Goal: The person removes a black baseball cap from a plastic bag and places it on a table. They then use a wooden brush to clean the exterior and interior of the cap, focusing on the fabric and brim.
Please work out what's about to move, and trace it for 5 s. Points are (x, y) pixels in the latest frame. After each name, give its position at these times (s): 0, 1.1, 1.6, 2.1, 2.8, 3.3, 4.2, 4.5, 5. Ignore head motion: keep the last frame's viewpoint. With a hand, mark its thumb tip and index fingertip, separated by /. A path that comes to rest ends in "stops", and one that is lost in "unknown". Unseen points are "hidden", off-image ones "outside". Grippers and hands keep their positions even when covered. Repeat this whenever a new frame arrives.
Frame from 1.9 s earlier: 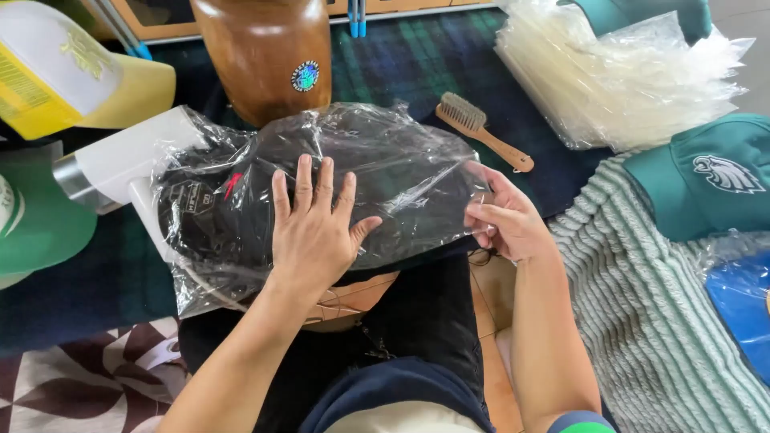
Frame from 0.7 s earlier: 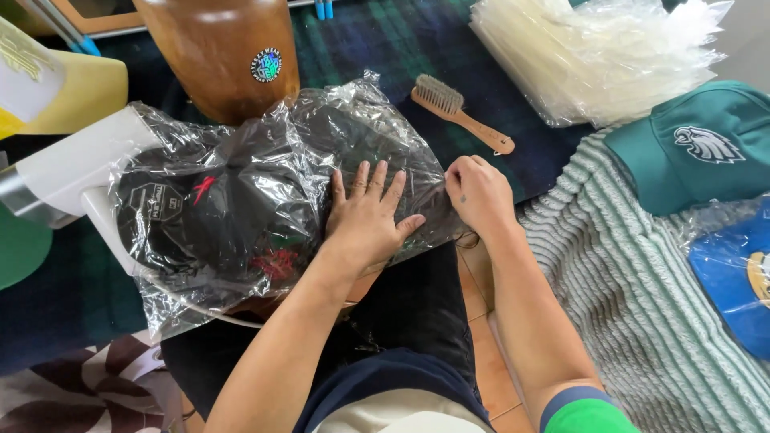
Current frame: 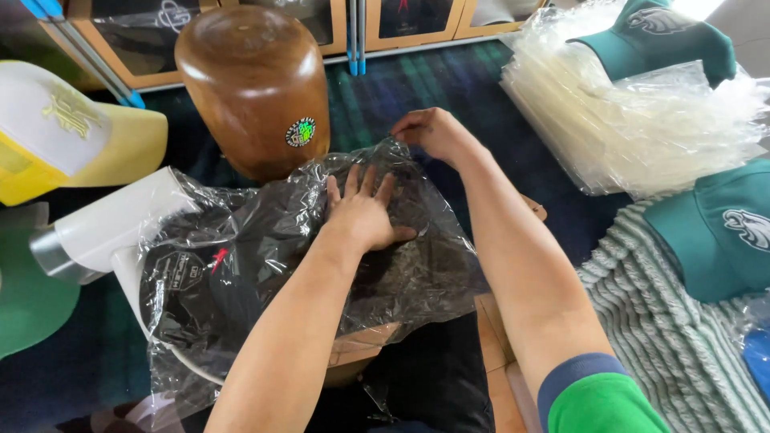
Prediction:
left hand: (420, 231)/(389, 177) (419, 233)/(389, 180) (415, 234)/(389, 182) (419, 230)/(387, 180) (446, 237)/(413, 203) (468, 264)/(429, 224) (458, 273)/(424, 231) (459, 275)/(424, 231) (469, 283)/(441, 226)
right hand: (395, 136)/(392, 131) (439, 154)/(433, 156) (421, 189)/(388, 185) (483, 184)/(472, 184) (478, 206)/(483, 213) (451, 247)/(474, 246) (471, 263)/(492, 257) (495, 265)/(495, 268) (445, 236)/(462, 206)

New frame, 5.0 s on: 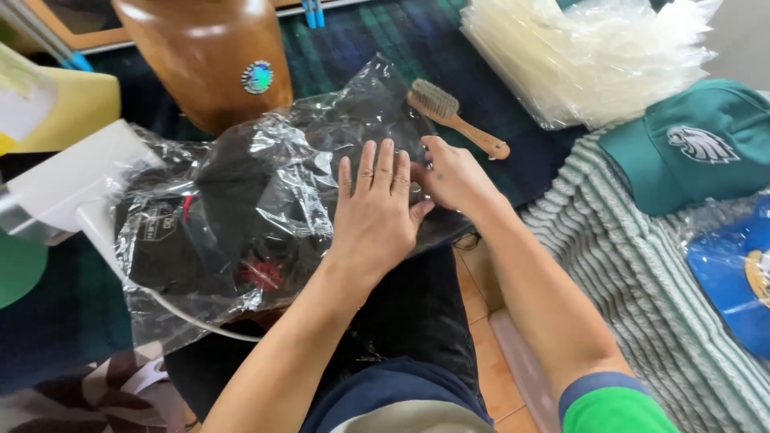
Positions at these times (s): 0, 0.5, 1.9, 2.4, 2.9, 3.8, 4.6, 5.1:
black baseball cap with red logo: (217, 219) (244, 214) (278, 218) (431, 180) (445, 85) (303, 197) (294, 202) (237, 53)
clear plastic bag: (286, 204) (301, 184) (323, 189) (341, 195) (290, 205) (271, 187) stops
left hand: (432, 203)/(402, 152) (234, 207)/(189, 176) (216, 231)/(205, 212) (220, 231)/(190, 218) (262, 231)/(231, 214) (233, 175)/(223, 174) (203, 188)/(194, 165) outside
right hand: (410, 169)/(426, 141) (434, 94)/(409, 106) (299, 195)/(303, 214) (474, 165)/(467, 154) (512, 90)/(493, 32) (297, 133)/(316, 153) (304, 108)/(293, 103) outside

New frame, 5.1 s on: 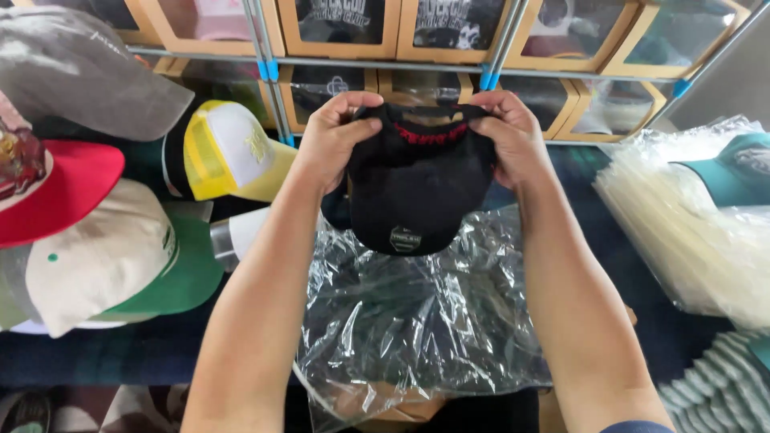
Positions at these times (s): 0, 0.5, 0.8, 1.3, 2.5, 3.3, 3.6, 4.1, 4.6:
black baseball cap with red logo: (416, 180) (404, 172) (401, 169) (406, 163) (405, 176) (404, 169) stops
clear plastic bag: (415, 313) (415, 313) (415, 313) (415, 313) (415, 313) (477, 336) (486, 342) (491, 352) (464, 347)
left hand: (377, 125)/(373, 99) (359, 106)/(379, 90) (350, 106)/(372, 100) (356, 184)/(338, 164) (372, 91)/(372, 103) (357, 397)/(312, 346) (362, 427)/(313, 375) outside/(343, 430) (399, 322)/(386, 292)
right hand: (469, 125)/(472, 100) (439, 107)/(426, 88) (455, 123)/(441, 132) (463, 159)/(462, 160) (435, 102)/(418, 121) (422, 312)/(427, 271) (390, 313)/(395, 265) (338, 291)/(349, 252) (447, 357)/(449, 312)

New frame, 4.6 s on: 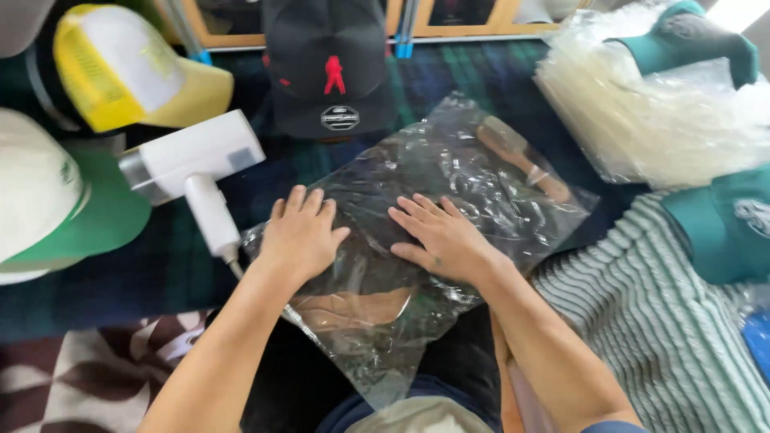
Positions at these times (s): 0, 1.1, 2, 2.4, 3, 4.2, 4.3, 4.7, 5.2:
clear plastic bag: (409, 241) (394, 250) (393, 253) (384, 256) (414, 253) (461, 228) (470, 204) (482, 188) (457, 207)
left hand: (346, 230)/(330, 205) (430, 112)/(433, 85) (449, 135)/(442, 136) (443, 137)/(444, 127) (403, 160)/(393, 144) (369, 224)/(383, 230) (386, 201)/(381, 211) (398, 199)/(402, 152) (465, 195)/(445, 159)
right hand: (392, 250)/(392, 211) (562, 212)/(612, 197) (569, 215)/(573, 210) (519, 222)/(535, 197) (495, 294)/(475, 262) (542, 270)/(534, 267) (557, 244)/(529, 264) (594, 221)/(638, 195) (469, 201)/(497, 176)

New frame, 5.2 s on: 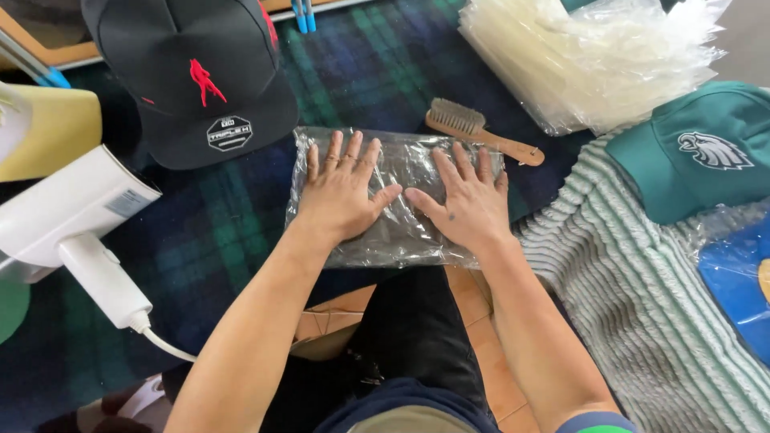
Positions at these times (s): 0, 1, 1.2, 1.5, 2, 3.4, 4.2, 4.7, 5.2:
black baseball cap with red logo: (195, 72) (195, 72) (195, 72) (195, 72) (195, 72) (195, 72) (195, 72) (195, 72) (248, 86)
clear plastic bag: (399, 198) (401, 196) (401, 198) (402, 197) (407, 204) outside outside outside outside
left hand: (403, 186)/(376, 144) (404, 187)/(380, 152) (405, 188)/(379, 153) (408, 191)/(379, 155) (351, 181)/(329, 148) outside outside outside (141, 55)/(104, 56)
right hand: (409, 192)/(437, 152) (406, 188)/(433, 157) (405, 190)/(432, 159) (409, 192)/(435, 158) (479, 169)/(503, 138) outside outside outside (278, 33)/(291, 14)

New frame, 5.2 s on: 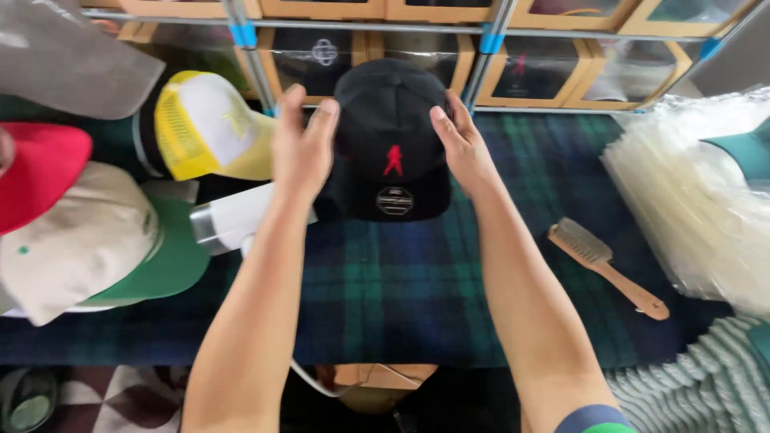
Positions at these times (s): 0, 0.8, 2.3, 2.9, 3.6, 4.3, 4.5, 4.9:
black baseball cap with red logo: (391, 138) (377, 230) (359, 288) (363, 264) (363, 271) (375, 230) (378, 220) (375, 229)
wooden brush: (606, 267) (606, 267) (587, 251) (374, 328) (471, 222) (430, 139) (465, 216) (412, 153)
left hand: (329, 101)/(300, 91) (310, 188)/(293, 173) (382, 395)/(362, 340) (371, 349)/(391, 342) (361, 366)/(389, 347) (306, 147)/(326, 134) (289, 178)/(308, 166) (342, 143)/(347, 121)
right hand: (435, 108)/(448, 92) (470, 181)/(436, 178) (584, 254)/(590, 226) (415, 327)/(394, 307) (485, 225)/(478, 199) (446, 157)/(441, 136) (457, 206)/(447, 190) (440, 159)/(426, 140)

